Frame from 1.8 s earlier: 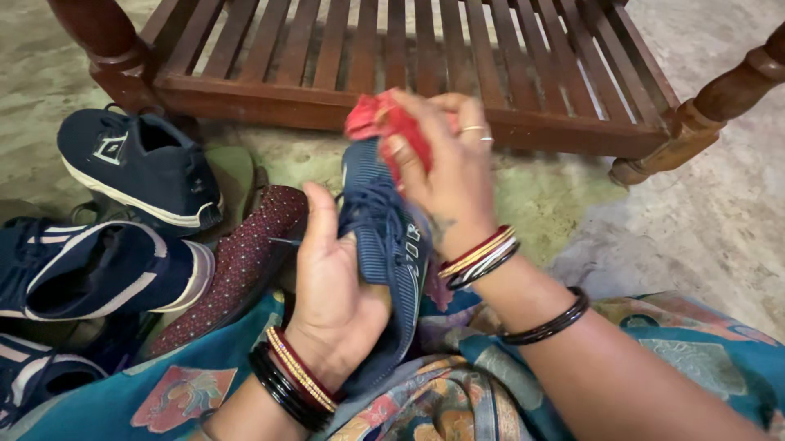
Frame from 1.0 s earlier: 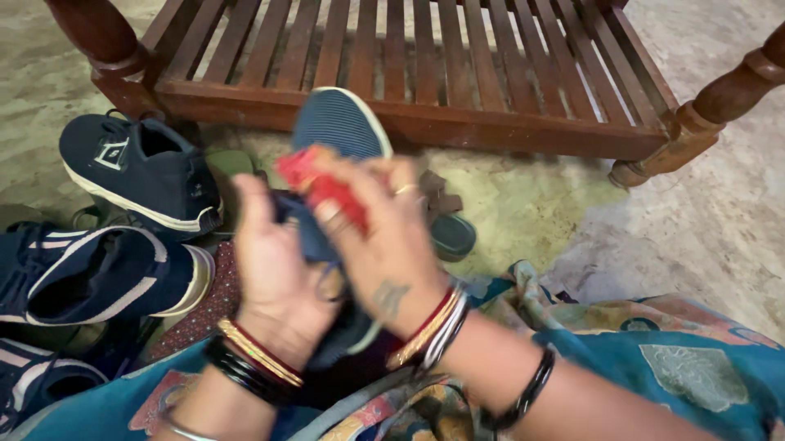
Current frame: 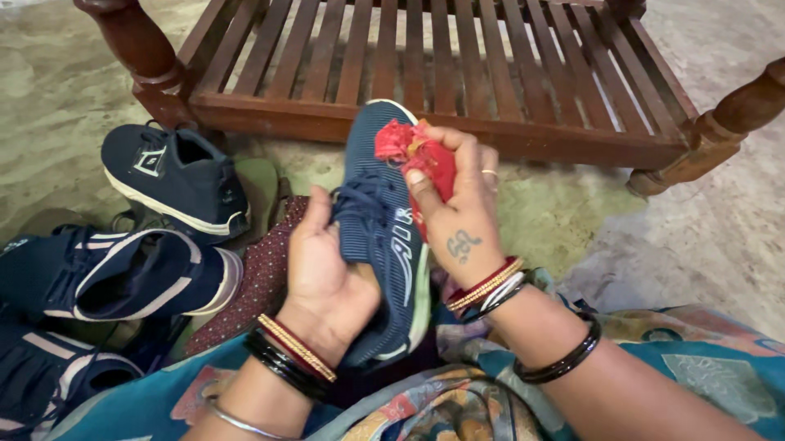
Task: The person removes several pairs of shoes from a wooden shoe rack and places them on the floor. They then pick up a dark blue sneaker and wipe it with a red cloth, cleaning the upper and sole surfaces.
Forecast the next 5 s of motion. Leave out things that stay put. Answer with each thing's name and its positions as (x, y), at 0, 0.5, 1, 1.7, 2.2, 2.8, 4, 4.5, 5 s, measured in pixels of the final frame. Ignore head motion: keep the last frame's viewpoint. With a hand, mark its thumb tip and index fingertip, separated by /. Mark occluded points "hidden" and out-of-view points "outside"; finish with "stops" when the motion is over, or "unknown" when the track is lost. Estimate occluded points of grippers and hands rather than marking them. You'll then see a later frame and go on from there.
red and yellow cloth: (417, 159) (398, 151) (394, 186) (336, 117) outside outside outside outside outside
navy AIR sneaker with white sole: (383, 233) (386, 230) (360, 252) (356, 284) (382, 235) (308, 213) (327, 282) stops
left hand: (314, 184)/(373, 183) (331, 181)/(391, 174) (300, 187)/(374, 179) (259, 210)/(334, 191) (239, 91)/(330, 51) (144, 82)/(254, 19) outside outside outside
right hand: (407, 174)/(427, 132) (397, 169)/(405, 125) (413, 154)/(390, 137) (296, 78)/(271, 25) outside outside outside outside outside

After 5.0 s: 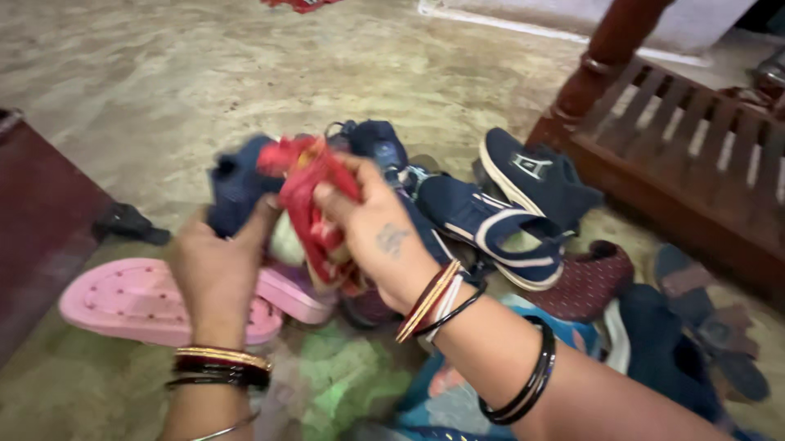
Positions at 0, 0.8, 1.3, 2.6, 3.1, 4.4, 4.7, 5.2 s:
red and yellow cloth: (316, 202) outside outside (755, 282) outside outside (745, 264) (744, 268)
navy AIR sneaker with white sole: (249, 194) (769, 297) (741, 311) (745, 257) (755, 358) (738, 309) (723, 228) (741, 249)
left hand: (274, 202)/(249, 216) outside (725, 266)/(760, 294) (722, 266)/(708, 240) (778, 305)/(755, 283) (766, 278)/(745, 245) (694, 232)/(716, 237) (718, 240)/(718, 233)
right hand: (321, 185)/(320, 160) outside outside (745, 313)/(770, 275) outside outside (733, 304)/(775, 257) (733, 331)/(732, 278)

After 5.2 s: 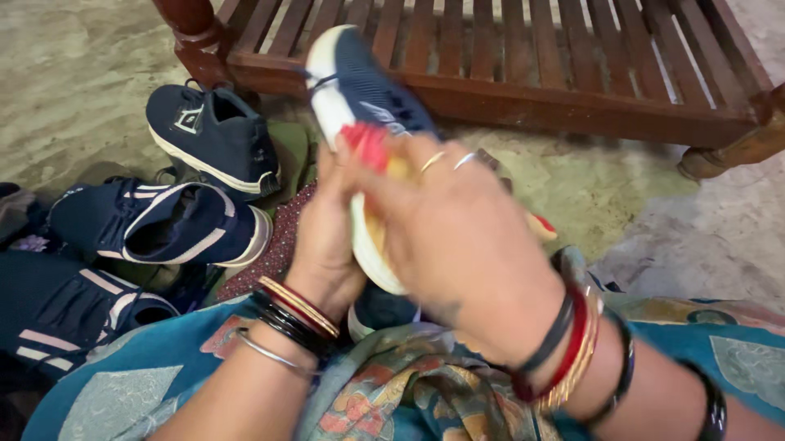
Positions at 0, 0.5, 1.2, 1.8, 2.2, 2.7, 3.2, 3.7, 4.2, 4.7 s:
red and yellow cloth: (374, 159) (419, 124) (473, 164) (451, 177) (517, 118) (512, 113) (446, 124) (411, 137) (349, 136) (331, 155)
navy AIR sneaker with white sole: (374, 135) (419, 193) (385, 166) (377, 184) (451, 221) (458, 211) (457, 251) (446, 239) (407, 240) (379, 232)
left hand: (337, 140)/(366, 122) (393, 162)/(404, 127) (307, 146)/(374, 124) (322, 151)/(381, 150) (390, 160)/(464, 172) (411, 164)/(471, 184) (422, 191)/(455, 185) (415, 194)/(427, 222) (366, 168)/(391, 145) (287, 132)/(337, 115)
right hand: (398, 231)/(370, 176) (423, 160)/(418, 97) (451, 154)/(466, 91) (451, 161)/(435, 118) (513, 107)/(515, 75) (516, 95)/(499, 63) (457, 125)/(440, 71) (426, 161)/(418, 122) (393, 183)/(418, 84) (394, 279)/(364, 209)

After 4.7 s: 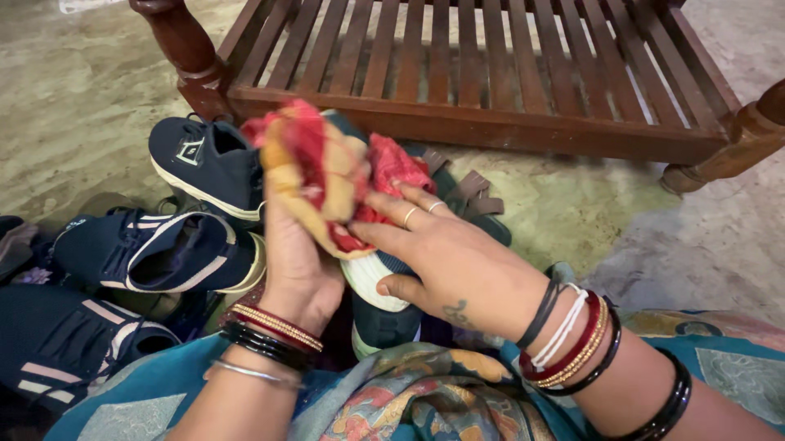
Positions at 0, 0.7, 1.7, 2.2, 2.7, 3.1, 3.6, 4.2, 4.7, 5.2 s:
red and yellow cloth: (325, 178) (326, 170) (305, 156) (434, 202) (404, 199) (380, 180) (518, 154) (485, 166) (464, 173) (428, 136)
navy AIR sneaker with white sole: (374, 251) (404, 236) (375, 217) (442, 196) (408, 205) (438, 246) (443, 239) (432, 220) (374, 219) (435, 257)
left hand: (283, 157)/(331, 139) (342, 178)/(294, 141) (307, 177)/(333, 162) (381, 231)/(382, 169) (352, 193)/(347, 163) (377, 191)/(363, 167) (450, 238)/(445, 186) (406, 203)/(370, 167) (363, 188)/(362, 178) (410, 213)/(400, 182)
right hand: (390, 297)/(358, 229) (408, 215)/(417, 175) (380, 241)/(407, 166) (459, 166)/(434, 172) (420, 203)/(409, 171) (415, 225)/(410, 188) (480, 213)/(462, 188) (457, 202)/(445, 137) (423, 196)/(433, 164) (428, 167)/(428, 130)

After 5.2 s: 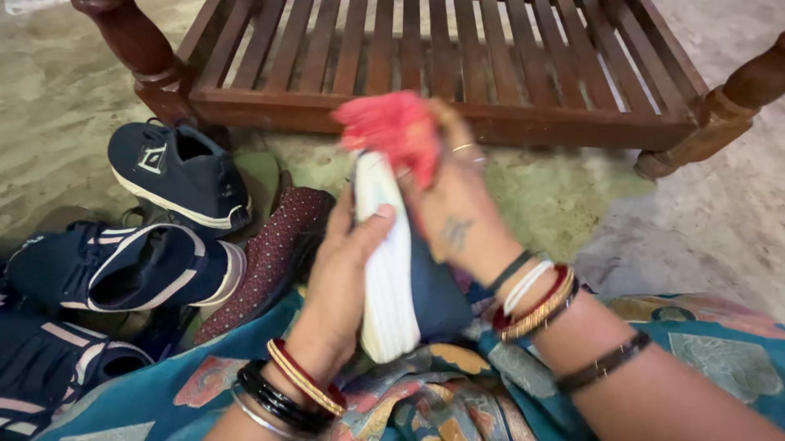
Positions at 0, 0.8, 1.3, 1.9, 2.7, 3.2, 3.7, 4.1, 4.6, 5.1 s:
red and yellow cloth: (395, 132) (391, 128) (413, 142) (397, 141) (399, 132) (418, 146) (305, 200) (410, 129) (475, 127) (454, 165)
navy AIR sneaker with white sole: (407, 257) (413, 263) (436, 267) (423, 251) (395, 234) (388, 215) (277, 177) (307, 203) (385, 190) (384, 209)
left hand: (379, 214)/(371, 181) (385, 207)/(387, 176) (405, 226)/(387, 194) (383, 204)/(368, 177) (373, 196)/(346, 166) (377, 212)/(331, 180) (274, 195)/(279, 169) (245, 193)/(297, 159) (332, 183)/(371, 169) (404, 240)/(377, 200)
right hand: (396, 165)/(395, 127) (404, 172)/(410, 150) (430, 151)/(426, 101) (413, 156)/(400, 131) (406, 166)/(401, 142) (410, 170)/(409, 146) (342, 246)/(329, 205) (396, 172)/(423, 124) (473, 128)/(469, 101) (441, 162)/(449, 124)

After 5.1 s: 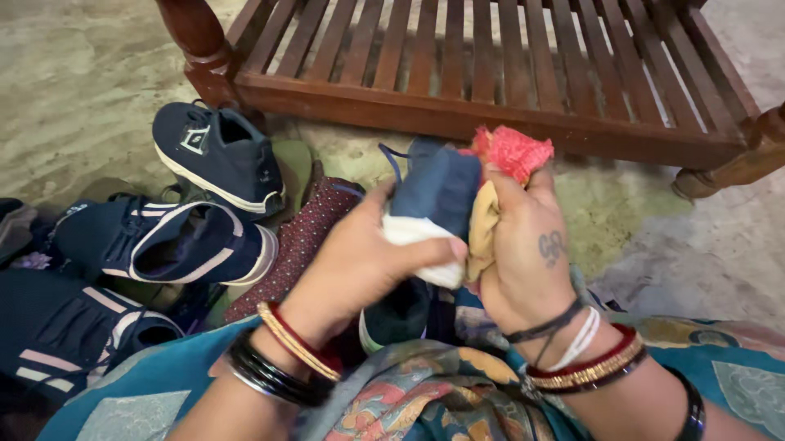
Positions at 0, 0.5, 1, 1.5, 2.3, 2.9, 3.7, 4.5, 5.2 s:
red and yellow cloth: (503, 172) (431, 183) (417, 181) (433, 196) (466, 189) (462, 165) (399, 172) (389, 183) (346, 184)
navy AIR sneaker with white sole: (432, 208) (410, 220) (411, 232) (416, 234) (433, 231) (385, 194) (346, 212) (374, 222) (391, 203)
left hand: (449, 240)/(419, 199) (406, 209)/(395, 213) (400, 206)/(385, 217) (414, 219)/(368, 216) (411, 222)/(380, 229) (347, 183)/(340, 189) (310, 208)/(277, 187) (348, 200)/(321, 184) (332, 194)/(320, 188)
right hand: (492, 167)/(501, 131) (432, 198)/(444, 181) (450, 194)/(455, 199) (443, 219)/(459, 208) (483, 203)/(501, 198) (478, 168)/(478, 158) (409, 178)/(404, 166) (393, 184)/(426, 158) (350, 211)/(357, 171)

